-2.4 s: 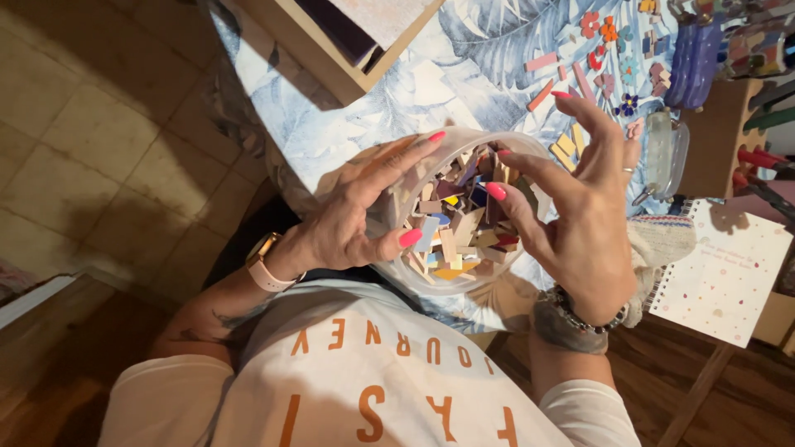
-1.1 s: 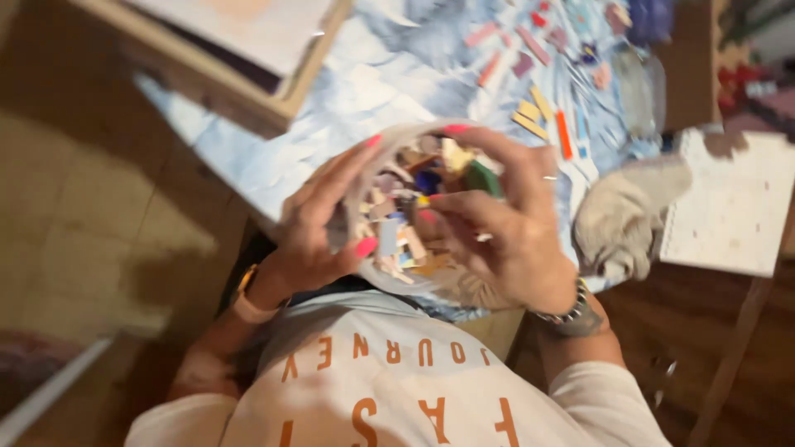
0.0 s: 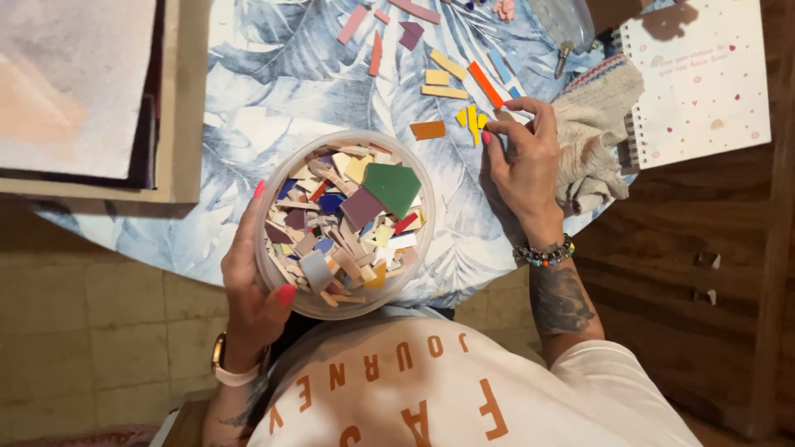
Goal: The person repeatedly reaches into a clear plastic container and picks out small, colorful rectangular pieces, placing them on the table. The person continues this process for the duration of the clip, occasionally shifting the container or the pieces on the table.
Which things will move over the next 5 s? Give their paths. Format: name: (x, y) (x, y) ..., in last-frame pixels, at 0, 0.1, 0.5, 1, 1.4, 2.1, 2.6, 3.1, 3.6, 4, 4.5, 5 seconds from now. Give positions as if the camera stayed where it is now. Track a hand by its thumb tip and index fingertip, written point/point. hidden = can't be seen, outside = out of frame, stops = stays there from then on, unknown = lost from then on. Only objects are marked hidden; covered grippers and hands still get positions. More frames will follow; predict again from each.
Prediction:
clear plastic container of mosaic pieces: (345, 223) (347, 225) (319, 246) (290, 267) (281, 263) (258, 269) (253, 273) (260, 269) (263, 269) (262, 270) (262, 271) (273, 267)
left hand: (299, 298)/(265, 192) (294, 299)/(264, 194) (262, 317)/(248, 207) (240, 333)/(234, 218) (237, 327)/(226, 218) (221, 339)/(219, 221) (215, 342)/(215, 224) (224, 332)/(216, 220) (233, 322)/(217, 221) (227, 334)/(218, 222) (223, 336)/(218, 222) (241, 317)/(222, 221)
right hand: (492, 133)/(492, 125) (492, 131)/(491, 125) (465, 123)/(471, 107) (301, 246)/(290, 196) (312, 286)/(304, 256) (339, 191)/(314, 170) (294, 241)/(281, 229) (354, 260)/(327, 246) (259, 238)/(284, 199) (294, 264)/(276, 229) (326, 258)/(302, 237) (258, 229)/(275, 211)

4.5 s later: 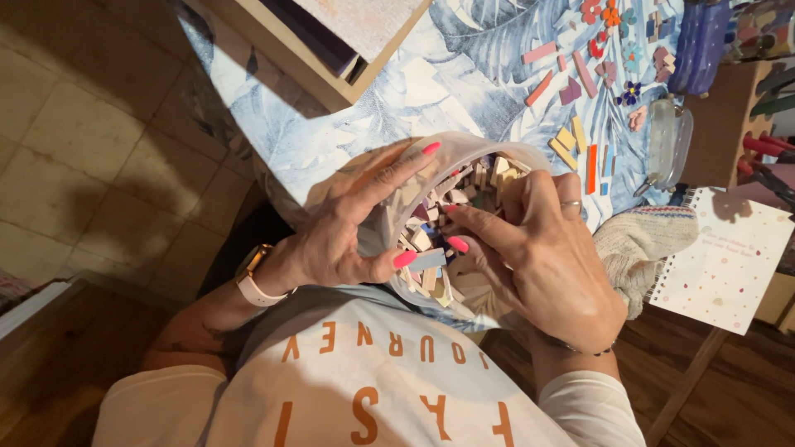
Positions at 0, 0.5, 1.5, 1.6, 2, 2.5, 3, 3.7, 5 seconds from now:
clear plastic container of mosaic pieces: (465, 223) (465, 225) (469, 231) (469, 231) (479, 221) (481, 222) (478, 230) (468, 216) (468, 213)
left hand: (400, 263)/(431, 153) (408, 252)/(432, 153) (409, 255)/(432, 155) (408, 255)/(432, 155) (420, 249)/(440, 151) (422, 253)/(437, 154) (412, 263)/(433, 158) (406, 246)/(427, 145) (405, 251)/(421, 138)
right hand: (466, 238)/(454, 206) (433, 177)/(449, 170) (471, 191)/(468, 201) (472, 193)/(467, 199) (474, 206)/(477, 207) (487, 202)/(472, 195) (551, 172)/(564, 168) (518, 138)/(528, 126) (493, 174)/(497, 159)

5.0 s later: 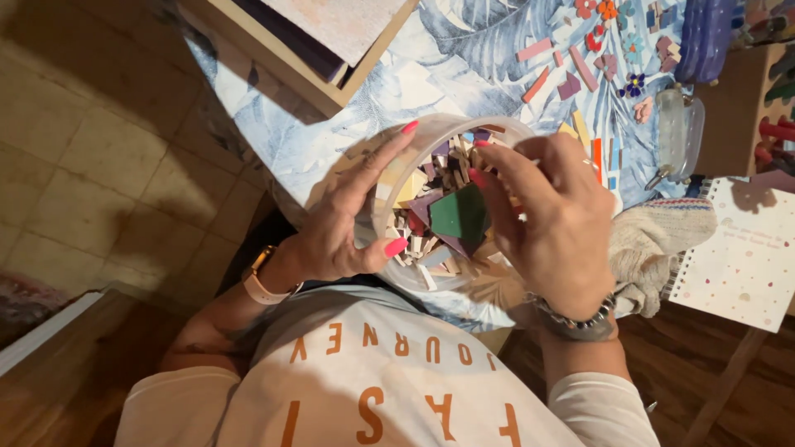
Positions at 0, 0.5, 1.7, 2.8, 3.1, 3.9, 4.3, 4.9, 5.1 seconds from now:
clear plastic container of mosaic pieces: (455, 204) (452, 206) (452, 206) (474, 201) (480, 199) (483, 193) (481, 195) (476, 207) (478, 205)
thin grey-blue mosaic sliver: hidden hidden hidden (592, 157) (648, 190) (634, 170) (637, 165) (643, 155) (643, 155)
left hand: (393, 242)/(407, 134) (394, 244)/(405, 136) (389, 246)/(402, 134) (418, 240)/(416, 128) (431, 231)/(417, 127) (460, 223)/(434, 117) (434, 227)/(422, 123) (410, 235)/(418, 132) (418, 242)/(419, 127)
right hand: (481, 166)/(484, 150) (435, 190)/(428, 160) (476, 152)/(473, 142) (624, 163)/(618, 157) (659, 192)/(668, 191) (653, 182)/(647, 172) (685, 168)/(688, 151) (457, 154)/(473, 135) (445, 187)/(448, 162)

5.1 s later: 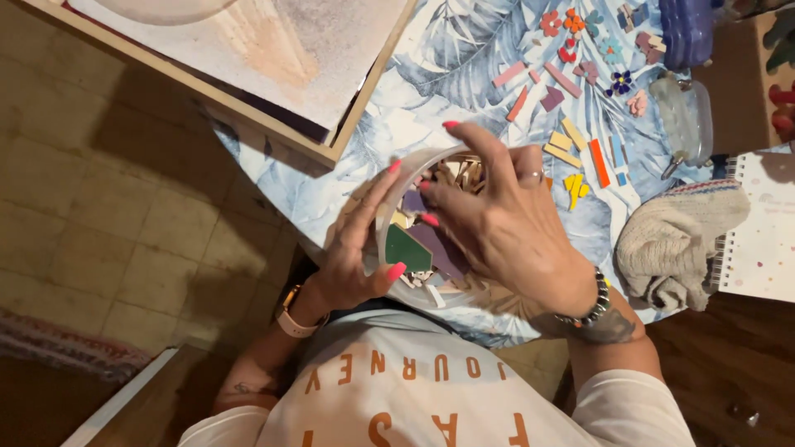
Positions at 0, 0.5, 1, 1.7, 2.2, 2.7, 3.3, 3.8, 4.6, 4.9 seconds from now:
right hand: (422, 215)/(424, 193) (480, 207)/(485, 196) (515, 180)/(492, 156) (457, 210)/(465, 189) (467, 219)/(469, 186) (482, 165)/(487, 154) (478, 184)/(477, 165) (426, 267)/(416, 206) (450, 265)/(420, 218) (451, 269)/(447, 204)

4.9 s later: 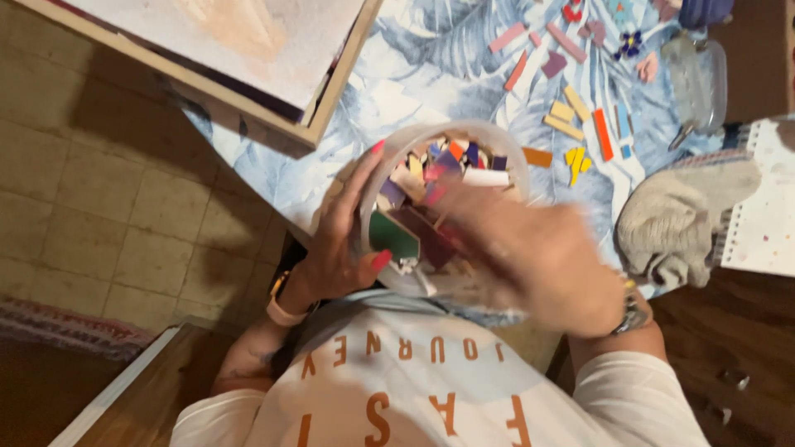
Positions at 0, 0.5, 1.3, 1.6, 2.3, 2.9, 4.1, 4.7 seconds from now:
clear plastic container of mosaic pieces: (443, 210) (444, 217) (444, 234) (443, 232) (431, 225) (424, 208) (427, 196) (419, 192)
left hand: (389, 252)/(377, 152) (392, 279)/(375, 159) (386, 268)/(373, 185) (392, 268)/(375, 181) (377, 261)/(369, 180) (379, 274)/(375, 165) (383, 262)/(379, 157) (381, 266)/(381, 149)
right hand: (441, 262)/(436, 194) (521, 219)/(509, 202) (519, 180)/(518, 140) (391, 241)/(399, 192) (411, 257)/(402, 218) (407, 263)/(399, 239) (392, 263)/(407, 217) (401, 280)/(431, 238)

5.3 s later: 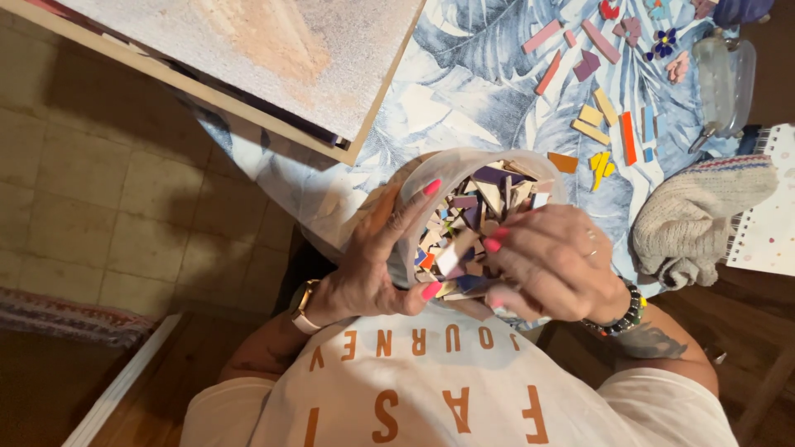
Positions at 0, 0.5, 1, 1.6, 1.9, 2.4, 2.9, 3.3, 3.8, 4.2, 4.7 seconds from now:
clear plastic container of mosaic pieces: (478, 230) (483, 229) (490, 226) (488, 225) (488, 229) (490, 235) (496, 230) (495, 234) (493, 239) stops
left hand: (435, 294)/(438, 181) (432, 281)/(431, 194) (436, 288)/(442, 202) (438, 278)/(442, 189) (440, 286)/(437, 197) (438, 285)/(439, 196) (447, 283)/(442, 192) (446, 284)/(441, 195) (443, 297)/(442, 207) (446, 301)/(449, 205) (443, 311)/(447, 199)
right hand: (484, 294)/(490, 252) (478, 248)/(483, 192) (483, 275)/(483, 254) (480, 238)/(482, 177) (493, 237)/(486, 215) (520, 314)/(511, 263) (563, 313)/(544, 274) (528, 322)/(518, 260) (477, 283)/(483, 227) (483, 300)/(470, 272) (515, 236)/(507, 216)

